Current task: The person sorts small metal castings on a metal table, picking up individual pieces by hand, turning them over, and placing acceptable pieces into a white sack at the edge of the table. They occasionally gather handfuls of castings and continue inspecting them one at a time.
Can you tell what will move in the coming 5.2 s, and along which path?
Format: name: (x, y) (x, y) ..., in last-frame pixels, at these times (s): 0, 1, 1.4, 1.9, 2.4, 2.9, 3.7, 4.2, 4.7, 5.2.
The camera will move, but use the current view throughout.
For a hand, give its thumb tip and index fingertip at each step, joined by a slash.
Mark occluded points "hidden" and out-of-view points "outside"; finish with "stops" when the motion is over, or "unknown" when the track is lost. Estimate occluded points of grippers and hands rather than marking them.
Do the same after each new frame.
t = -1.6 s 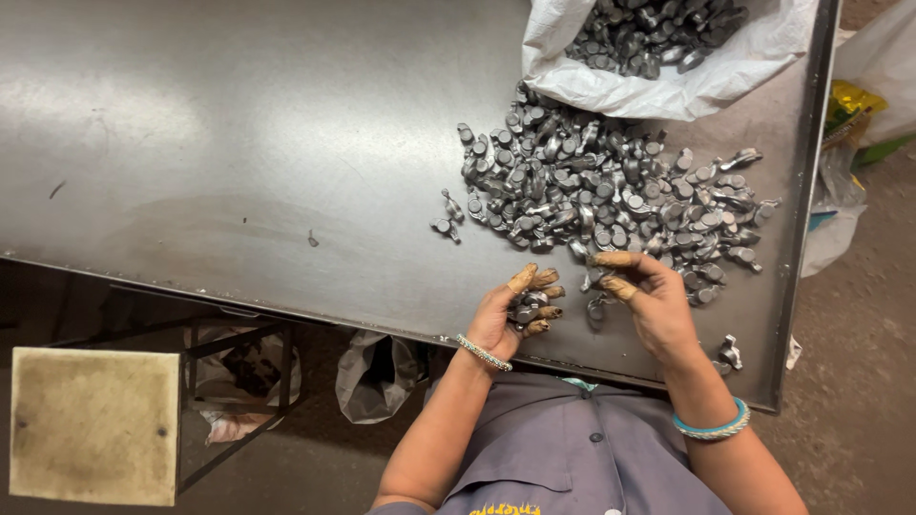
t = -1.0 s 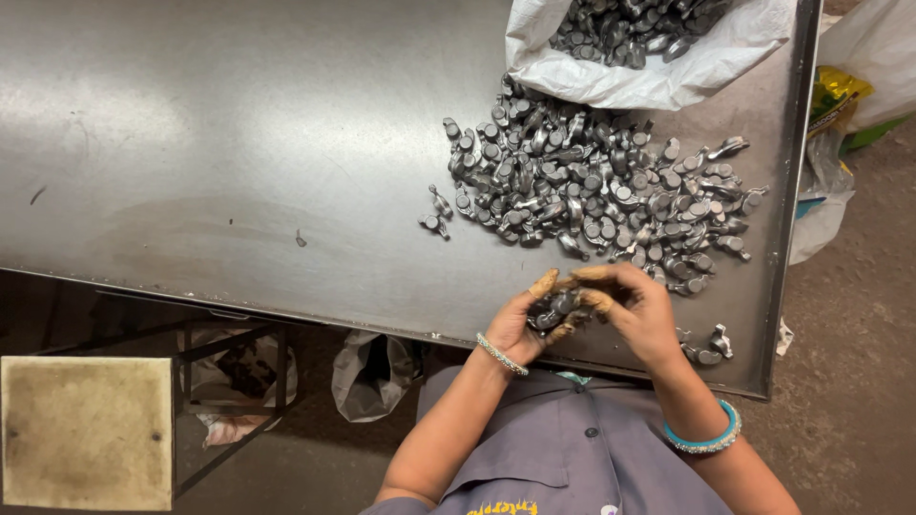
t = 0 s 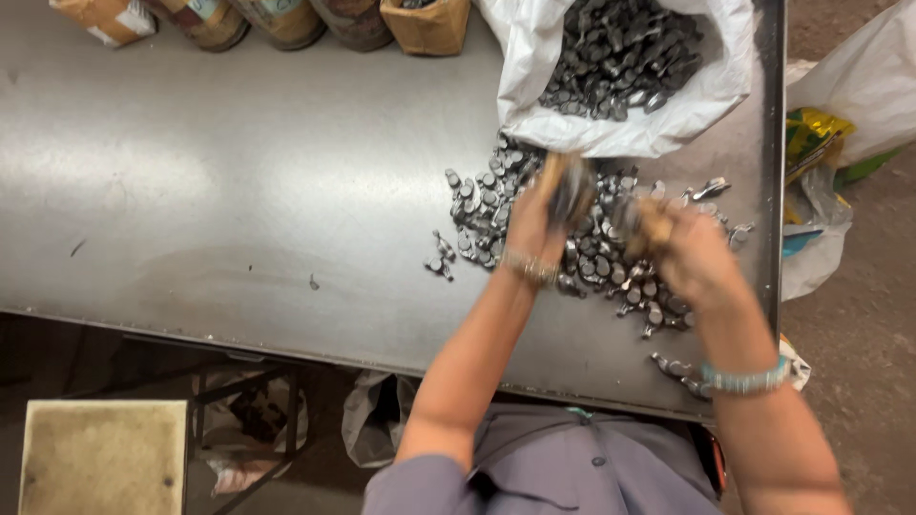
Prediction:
handful of metal castings: hidden hidden hidden (538, 335) (547, 332) (544, 349) (554, 347) (497, 319) (535, 339) (523, 342)
small metal casting: hidden (587, 304) (601, 325) hidden hidden hidden hidden hidden hidden hidden
small metal casting: hidden hidden hidden hidden hidden (585, 327) (570, 341) hidden hidden hidden
left hand: (551, 163)/(572, 158) (529, 298)/(524, 273) (549, 315)/(543, 294) (533, 306)/(553, 312) (560, 321)/(559, 320) (542, 306)/(567, 328) (536, 306)/(567, 318) (525, 315)/(514, 283) (559, 324)/(563, 314) (515, 301)/(544, 312)
right hand: (646, 218)/(640, 205) (602, 313)/(610, 291) (626, 328)/(617, 316) (603, 339)/(574, 319) (634, 341)/(632, 314) (606, 324)/(592, 299) (589, 340)/(584, 317) (604, 333)/(603, 310) (613, 322)/(601, 302) (572, 273)/(571, 251)

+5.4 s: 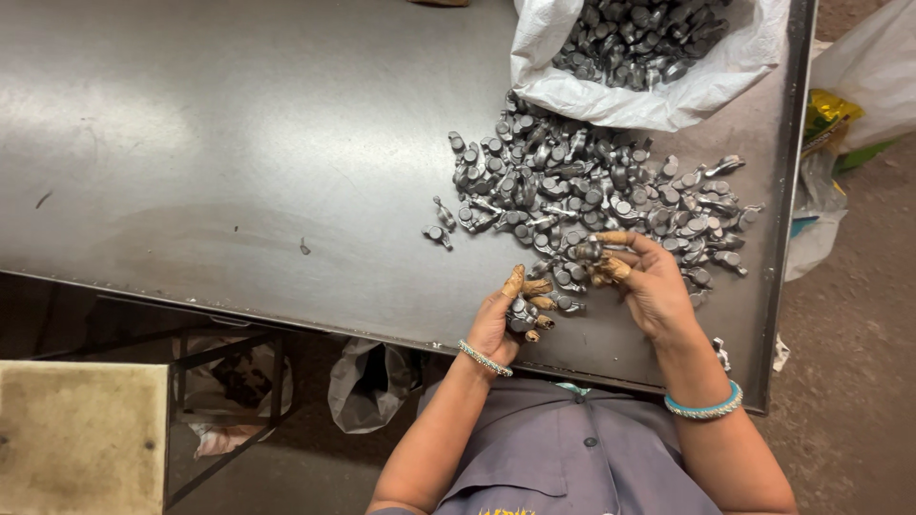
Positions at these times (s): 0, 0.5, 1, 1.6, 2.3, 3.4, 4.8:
handful of metal castings: (521, 315) (535, 322) (555, 323) (650, 30) hidden hidden hidden
small metal casting: (585, 252) (594, 281) (572, 313) hidden hidden hidden hidden
left hand: (515, 272)/(544, 285) (535, 284)/(558, 287) (549, 297)/(569, 296) (568, 64)/(595, 51) (575, 321)/(571, 304) (546, 305)/(521, 257) (542, 307)/(547, 287)
right hand: (603, 260)/(600, 238) (615, 288)/(601, 269) (589, 323)/(592, 297) (590, 280)/(589, 259) (617, 313)/(620, 290) (593, 324)/(594, 289) (598, 338)/(598, 305)

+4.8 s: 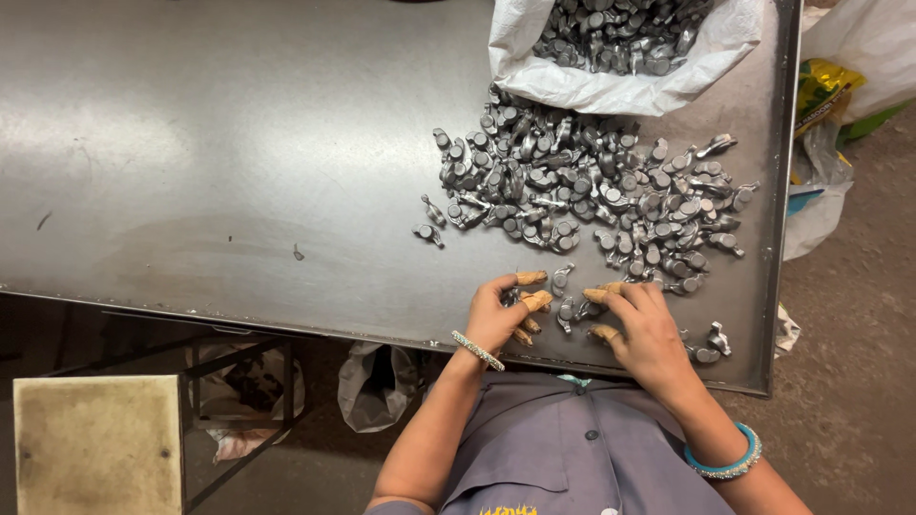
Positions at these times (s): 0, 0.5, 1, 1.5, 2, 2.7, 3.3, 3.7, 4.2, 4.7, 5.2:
handful of metal castings: (515, 296) (537, 303) (514, 297) (545, 302) (590, 227) hidden hidden hidden hidden hidden hidden
small metal casting: (561, 279) (561, 279) (572, 265) (611, 281) hidden hidden hidden hidden hidden hidden hidden
small metal casting: hidden hidden (563, 318) (563, 318) (563, 318) (589, 301) (578, 297) hidden hidden hidden hidden
left hand: (538, 300)/(543, 279) (554, 286)/(563, 283) (503, 259)/(525, 271) (541, 275)/(558, 272) (595, 187)/(606, 178) (583, 279)/(580, 252) (556, 282)/(565, 285) (535, 242)/(520, 216) (543, 253)/(535, 224) (533, 271)/(553, 277) (543, 250)/(524, 201)
right hand: (596, 328)/(594, 295) (612, 308)/(605, 290) (559, 281)/(579, 251) (631, 282)/(610, 271) (609, 281)/(621, 258) (598, 302)/(605, 281) (594, 296)/(591, 283) (569, 257)/(554, 224) (580, 302)/(566, 272) (583, 299)/(574, 275) (562, 311)/(564, 288)

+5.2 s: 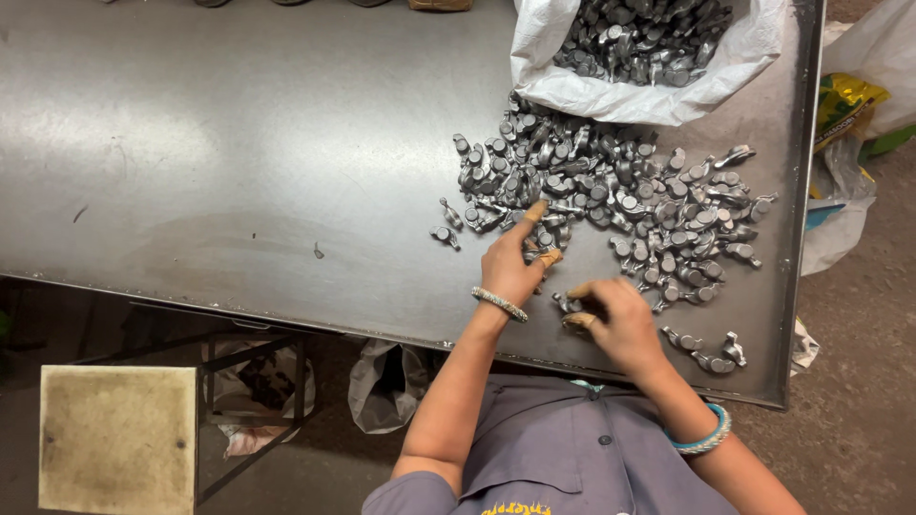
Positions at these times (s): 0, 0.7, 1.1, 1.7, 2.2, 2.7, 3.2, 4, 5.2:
handful of metal castings: hidden (537, 292) (535, 311) (536, 301) (536, 322) (537, 316) (517, 302) (550, 268) hidden
small metal casting: (568, 303) (622, 300) hidden hidden hidden hidden hidden hidden hidden
small metal casting: hidden (592, 265) (585, 269) (614, 291) hidden hidden hidden hidden hidden
small metal casting: hidden hidden hidden hidden (575, 269) (601, 285) (602, 352) (595, 348) (595, 348)
small metal casting: hidden hidden hidden hidden hidden (579, 275) (579, 275) (618, 258) hidden
left hand: (557, 256)/(540, 207) (567, 285)/(568, 272) (550, 283)/(557, 268) (553, 281)/(557, 264) (552, 291)/(564, 283) (556, 288)/(566, 273) (533, 274)/(542, 256) (564, 226)/(572, 217) (534, 279)/(519, 233)
right hand: (575, 317)/(578, 294) (630, 299)/(611, 290) (596, 282)/(585, 245) (634, 297)/(621, 277) (594, 281)/(575, 252) (618, 295)/(609, 273) (601, 333)/(595, 309) (637, 237)/(625, 240) (583, 281)/(572, 259)

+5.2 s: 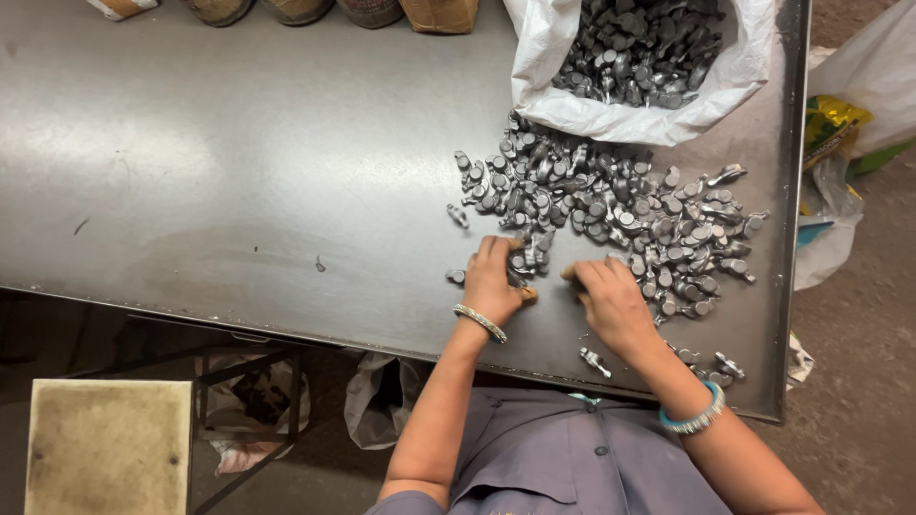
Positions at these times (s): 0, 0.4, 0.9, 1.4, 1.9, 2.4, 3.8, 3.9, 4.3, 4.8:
handful of metal castings: hidden hidden hidden (537, 331) (538, 314) (538, 296) (548, 315) (539, 310) (524, 304) (529, 307)
small metal casting: hidden hidden hidden hidden hidden hidden (575, 262) (574, 263) (587, 299) hidden
left hand: (533, 293)/(518, 248) (565, 297)/(557, 254) (578, 320)/(569, 299) (542, 289)/(555, 294) (475, 285)/(444, 261) (537, 285)/(542, 278) (544, 284)/(563, 289) (532, 280)/(551, 284) (512, 274)/(531, 275) (510, 269)/(536, 273)
right hand: (581, 295)/(570, 273) (597, 315)/(594, 296) (610, 306)/(603, 290) (578, 317)/(574, 292) (570, 317)/(574, 295) (595, 305)/(581, 297) (584, 280)/(578, 249) (578, 282)/(572, 249) (589, 308)/(588, 289) (558, 271)/(557, 240)

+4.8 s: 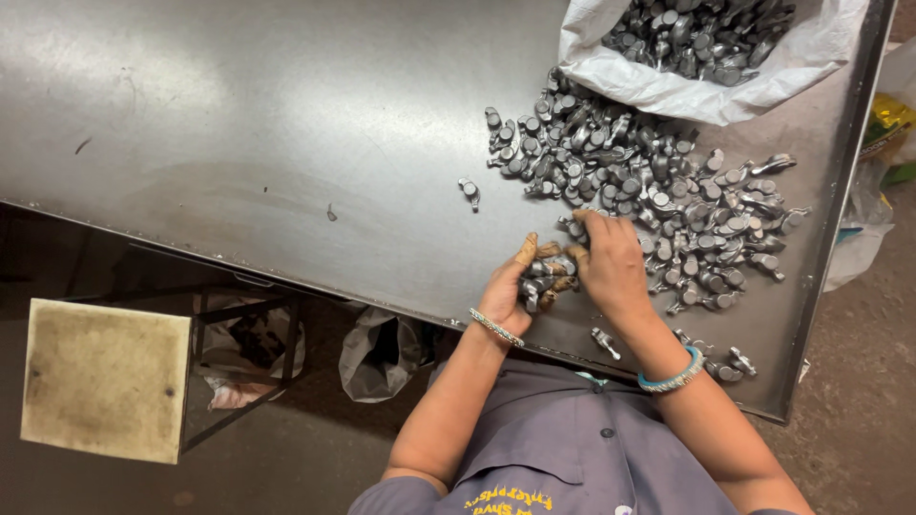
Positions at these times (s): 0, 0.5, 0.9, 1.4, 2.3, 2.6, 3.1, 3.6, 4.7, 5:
handful of metal castings: (542, 280) (549, 283) (508, 276) (533, 279) hidden hidden hidden hidden hidden hidden
small metal casting: (574, 229) (572, 266) hidden hidden hidden hidden hidden hidden hidden hidden
small metal casting: hidden hidden (562, 266) (611, 273) hidden hidden hidden hidden hidden hidden
small metal casting: hidden hidden hidden hidden hidden (580, 263) (593, 269) (621, 279) hidden hidden
left hand: (529, 240)/(554, 247) (533, 244)/(559, 251) (494, 233)/(522, 239) (522, 232)/(551, 238) (531, 203)/(505, 126) (521, 230)/(512, 154) (562, 260)/(536, 203) (570, 275)/(565, 231) (528, 267)/(525, 254) (557, 261)/(570, 267)
right hand: (578, 247)/(583, 214) (592, 268)/(582, 250) (561, 277)/(559, 251) (629, 273)/(619, 256) (593, 227)/(584, 209) (593, 263)/(582, 251) (598, 297)/(609, 269) (632, 292)/(635, 275) (643, 293)/(633, 280) (628, 293)/(616, 281)

